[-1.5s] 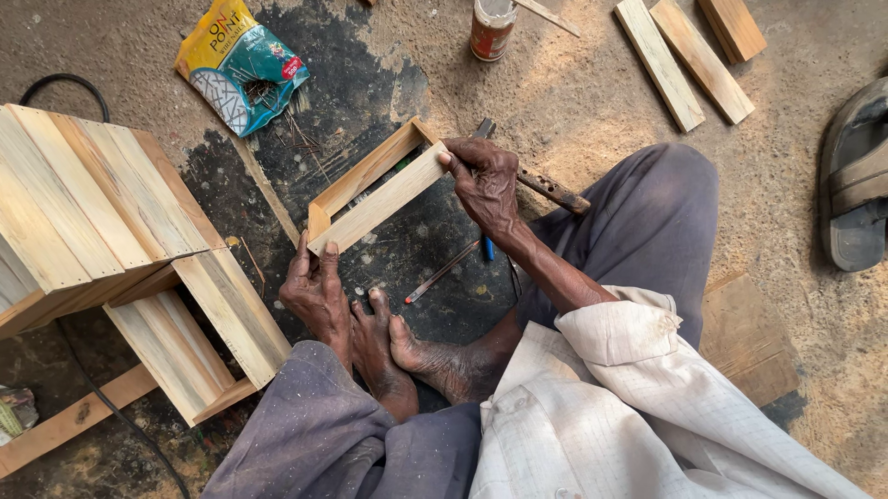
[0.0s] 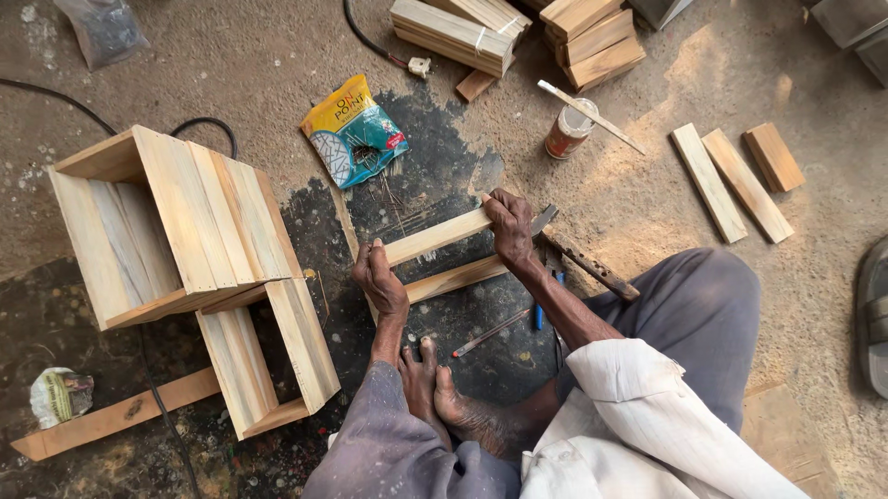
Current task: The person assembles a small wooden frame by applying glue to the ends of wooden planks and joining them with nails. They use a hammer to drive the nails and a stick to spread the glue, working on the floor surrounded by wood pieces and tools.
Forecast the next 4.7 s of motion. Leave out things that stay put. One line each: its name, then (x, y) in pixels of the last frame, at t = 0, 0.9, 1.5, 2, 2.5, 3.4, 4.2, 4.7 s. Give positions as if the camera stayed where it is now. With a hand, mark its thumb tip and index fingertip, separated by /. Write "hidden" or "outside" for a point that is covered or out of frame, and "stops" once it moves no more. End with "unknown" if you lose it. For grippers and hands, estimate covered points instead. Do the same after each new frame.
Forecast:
small rectangular wooden frame: (438, 258) (448, 273) (448, 273) (436, 256) stops
wooden-handled hammer: (586, 261) (586, 261) (586, 261) (586, 261) (577, 250) (506, 230) (545, 288) (467, 274)
left hand: (371, 240)/(380, 262) (395, 299)/(379, 271) (394, 302)/(379, 270) (417, 300)/(377, 265) (468, 258)/(430, 220) (460, 257)/(429, 218) (461, 254)/(426, 214) (480, 261)/(439, 217)
right hand: (485, 190)/(493, 217) (528, 251)/(509, 223) (527, 245)/(506, 229) (515, 259)/(504, 227) (548, 247)/(561, 218) (501, 214)/(491, 196) (533, 282)/(532, 253) (460, 287)/(448, 242)

